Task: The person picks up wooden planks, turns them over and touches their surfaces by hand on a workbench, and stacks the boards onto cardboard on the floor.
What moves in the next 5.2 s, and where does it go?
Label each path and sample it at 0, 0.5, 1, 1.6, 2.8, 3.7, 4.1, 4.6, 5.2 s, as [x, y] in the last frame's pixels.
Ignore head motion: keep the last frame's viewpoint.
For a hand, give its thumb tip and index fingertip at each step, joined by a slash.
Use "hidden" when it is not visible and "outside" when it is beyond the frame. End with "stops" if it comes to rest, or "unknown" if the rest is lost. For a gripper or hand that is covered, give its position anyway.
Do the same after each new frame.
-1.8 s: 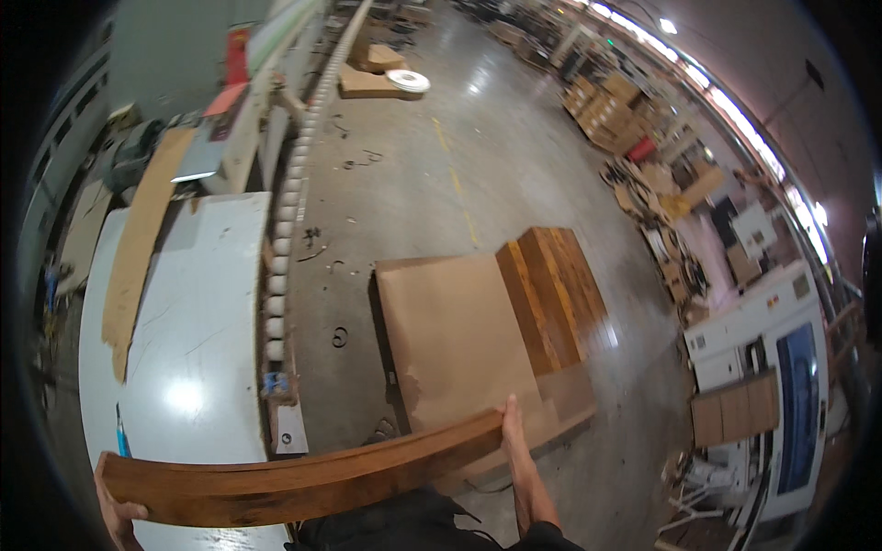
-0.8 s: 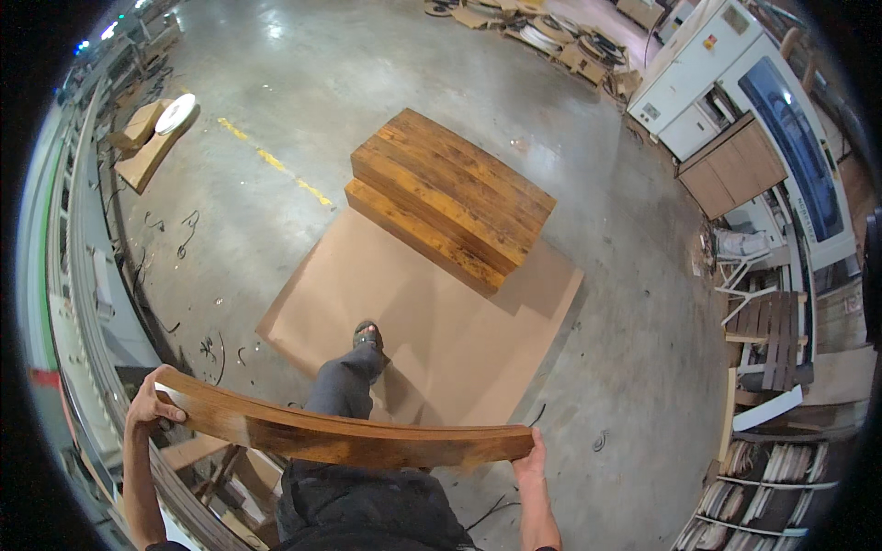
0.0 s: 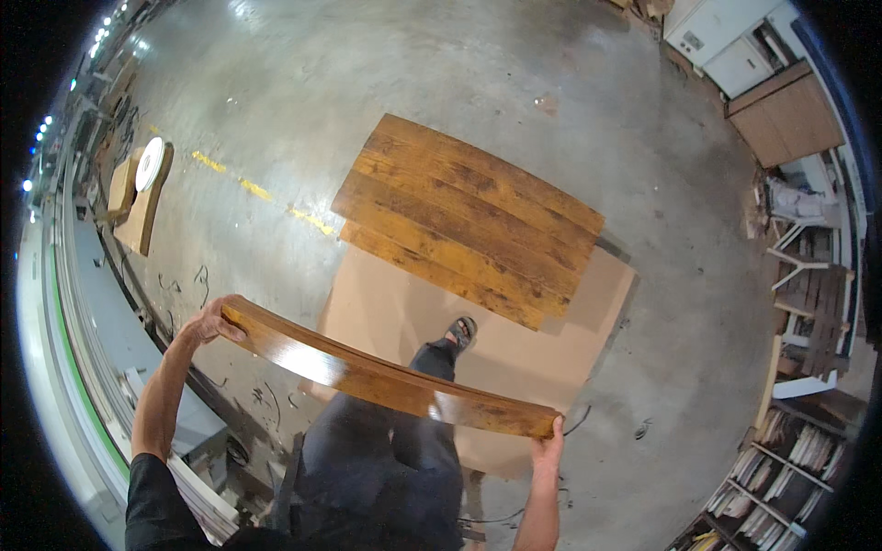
bundle of brown wooden planks: [383, 383] [419, 272] [423, 278] [425, 284] hidden [422, 278] stops
left hand: [245, 340]/[251, 310] [325, 237]/[327, 225] [301, 231]/[304, 226] [312, 227]/[312, 226] [333, 230]/[333, 222] [324, 341]/[314, 335] [376, 441]/[368, 433] [376, 516]/[369, 505] outside
right hand: [563, 417]/[554, 408] [540, 340]/[534, 337] [541, 326]/[533, 318] [563, 345]/[560, 342] [564, 329]/[562, 328] [522, 391]/[522, 388] [524, 409]/[527, 401] [491, 439]/[493, 425] [458, 510]/[463, 508]

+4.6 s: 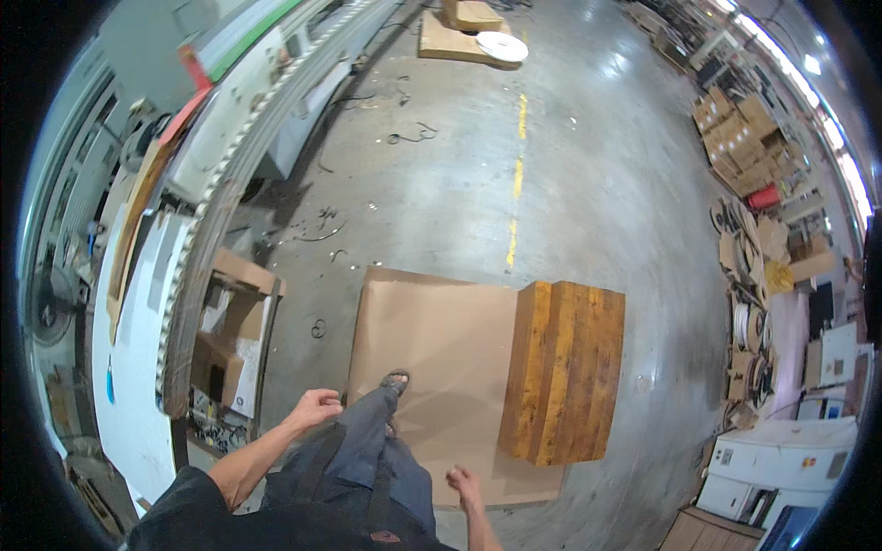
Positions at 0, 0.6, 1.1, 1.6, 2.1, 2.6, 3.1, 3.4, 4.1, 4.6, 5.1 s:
brown wooden plank: hidden [102, 270] [106, 233] [93, 353] [102, 425] [269, 458] [390, 408] [390, 394] [398, 396] [343, 418] [163, 405]
left hand: [341, 410]/[338, 395] [173, 407]/[163, 389] [113, 289]/[111, 274] [130, 434]/[130, 418] [156, 499]/[139, 474] [233, 459]/[236, 448] [335, 397]/[336, 388] [346, 387]/[344, 374] [342, 390]/[345, 380] [303, 445]/[309, 420] [195, 469]/[176, 434]
right hand: [454, 469]/[455, 464] [369, 474]/[370, 476] [299, 483]/[307, 477] [162, 444]/[158, 426] [141, 467]/[141, 446] [291, 454]/[296, 443] [387, 414]/[393, 411] [395, 402]/[397, 401] [392, 405]/[394, 406] [344, 440]/[350, 435] [185, 429]/[186, 405]

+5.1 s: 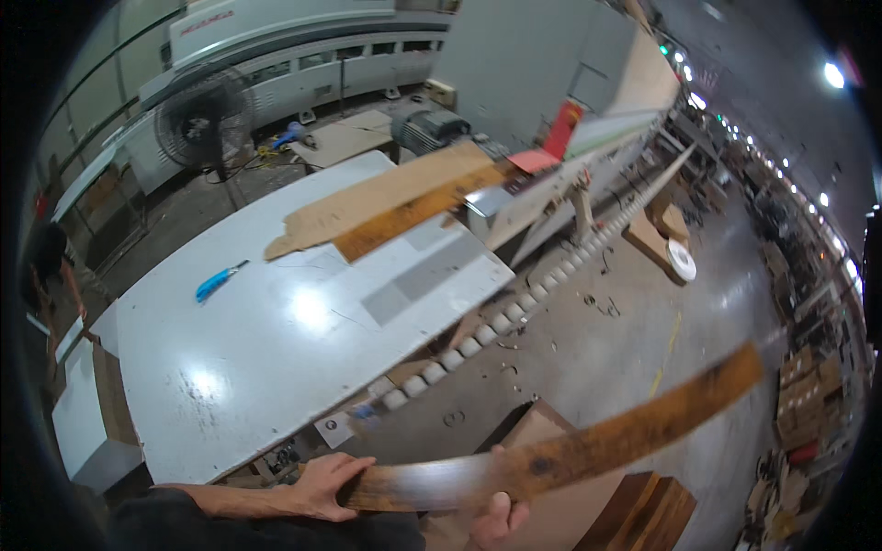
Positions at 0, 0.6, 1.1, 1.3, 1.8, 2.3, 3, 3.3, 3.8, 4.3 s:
brown wooden plank: [565, 457] [295, 262] [337, 319] [314, 345] [289, 341] [281, 336] [278, 342] [274, 343] [307, 299] [314, 295]
brown wooden plank: [420, 209] [424, 204] [321, 315] [299, 347] [268, 344] [268, 328] [264, 330] [258, 328] [297, 287] [309, 287]
brown wooden plank: hidden hidden hidden hidden hidden hidden hidden [463, 136] [463, 136] [454, 161]
left hand: [359, 508]/[372, 459] [200, 424]/[187, 371] [218, 425]/[211, 378] [212, 440]/[205, 395] [188, 416]/[194, 397] [178, 421]/[172, 407] [177, 433]/[166, 419] [175, 430]/[162, 422] [201, 397]/[186, 390] [205, 392]/[190, 385]
right hand: [497, 486]/[511, 459] [417, 224]/[414, 230] [265, 398]/[277, 388] [247, 424]/[255, 416] [202, 417]/[209, 412] [401, 253]/[415, 249] [400, 257]/[397, 261] [394, 257]/[400, 259] [474, 227]/[466, 239] [457, 211]/[459, 212]

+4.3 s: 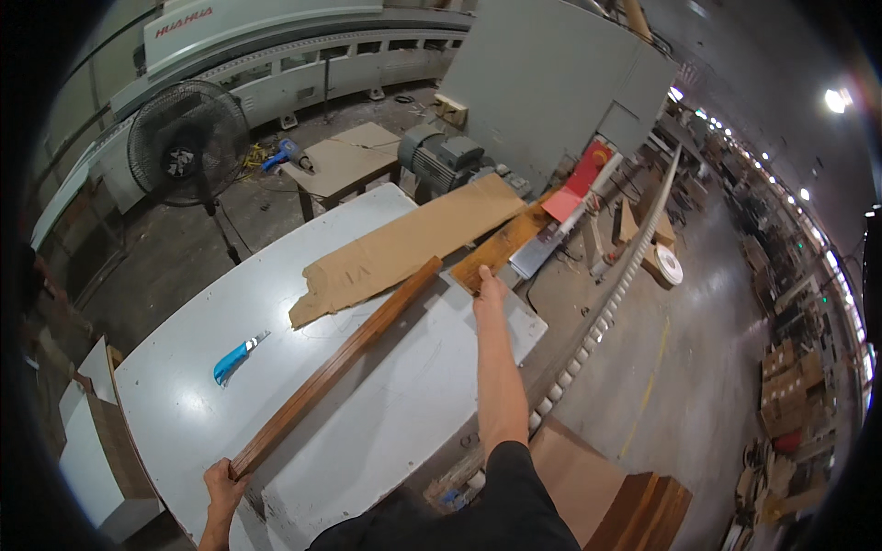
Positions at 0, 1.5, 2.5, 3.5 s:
brown wooden plank: [338, 361] [295, 426] [301, 433] [280, 404]
brown wooden plank: [342, 365] [298, 430] hidden hidden
brown wooden plank: [503, 244] [294, 444] hidden hidden
left hand: [248, 479]/[231, 477] [217, 530]/[201, 510] [213, 526]/[192, 513] [208, 505]/[190, 490]
right hand: [479, 265]/[479, 263] [300, 445]/[301, 433] [414, 318]/[400, 321] [301, 497]/[301, 485]

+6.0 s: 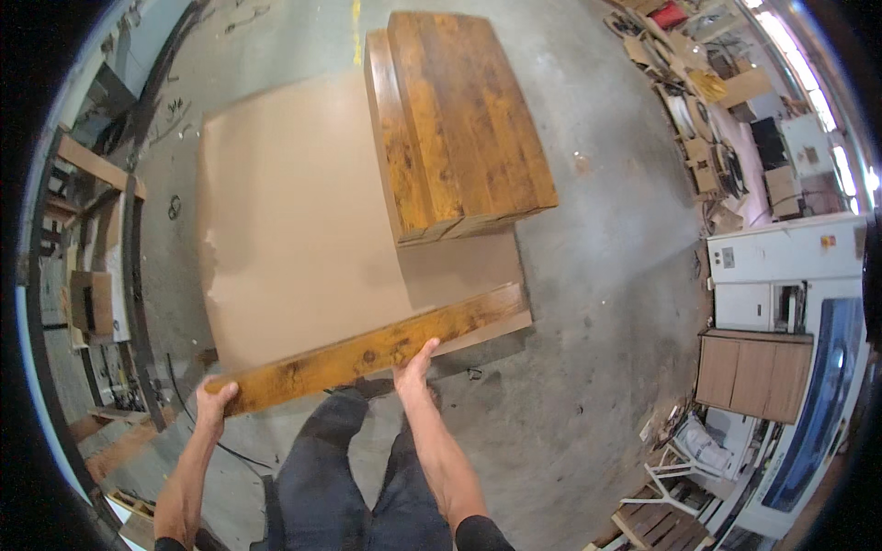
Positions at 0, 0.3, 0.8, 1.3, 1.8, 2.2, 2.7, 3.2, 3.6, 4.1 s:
brown wooden plank: [372, 351] [400, 286] [408, 260] [410, 255] [407, 257] [393, 258] [399, 261] [400, 256] [389, 270] [389, 270]
left hand: [235, 387]/[230, 378] [299, 302]/[291, 299] [306, 273]/[302, 272] [288, 277]/[278, 279] [289, 296]/[293, 298] [286, 296]/[289, 299] [301, 281]/[298, 288] [303, 282]/[299, 289] [309, 322]/[305, 315] [352, 406]/[345, 396]
right hand: [437, 341]/[416, 338] [455, 278]/[439, 280] [469, 248]/[458, 257] [460, 245]/[448, 256] [487, 252]/[479, 251] [497, 254]/[489, 255] [525, 229]/[527, 225] [523, 229]/[523, 224] [508, 297]/[519, 289] [470, 338]/[484, 316]

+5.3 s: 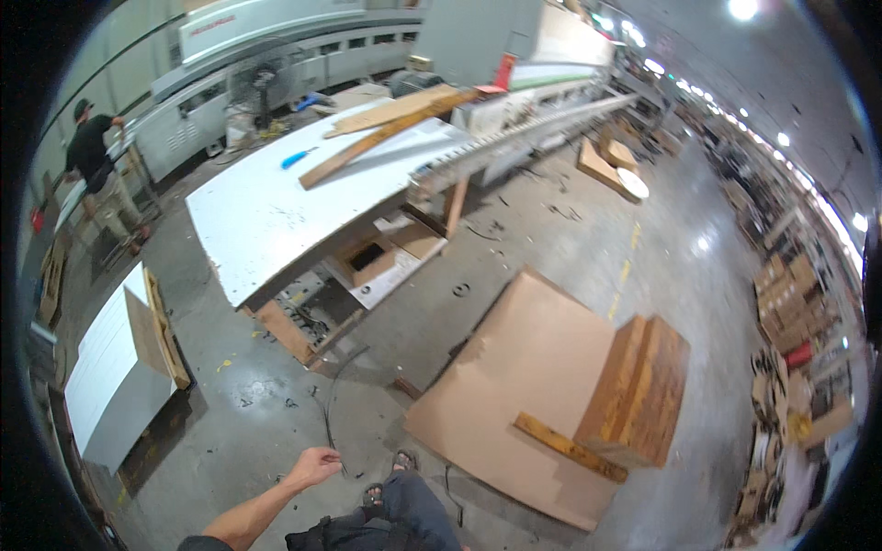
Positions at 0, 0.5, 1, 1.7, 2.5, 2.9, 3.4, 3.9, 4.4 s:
brown wooden plank: [372, 141] [372, 141] [365, 138] [369, 167] [366, 161] [366, 161] [362, 169] [363, 183] [359, 175]
brown wooden plank: hidden hidden hidden [437, 85] [410, 91] [362, 130] [358, 151] [365, 152] [360, 146]
left hand: [338, 462]/[334, 453] [276, 286]/[277, 276] [288, 193]/[283, 169] [289, 228]/[288, 210] [359, 142]/[349, 128] [280, 218]/[277, 206] [288, 239]/[287, 212] [286, 234]/[283, 210] [262, 238]/[257, 229]
right hand: [452, 535]/[445, 538] [457, 434]/[453, 437] [412, 405]/[413, 409] [425, 160]/[428, 165] [377, 131]/[382, 135] [365, 157]/[372, 169] [382, 156]/[390, 159] [423, 143]/[438, 147] [432, 138]/[427, 141]

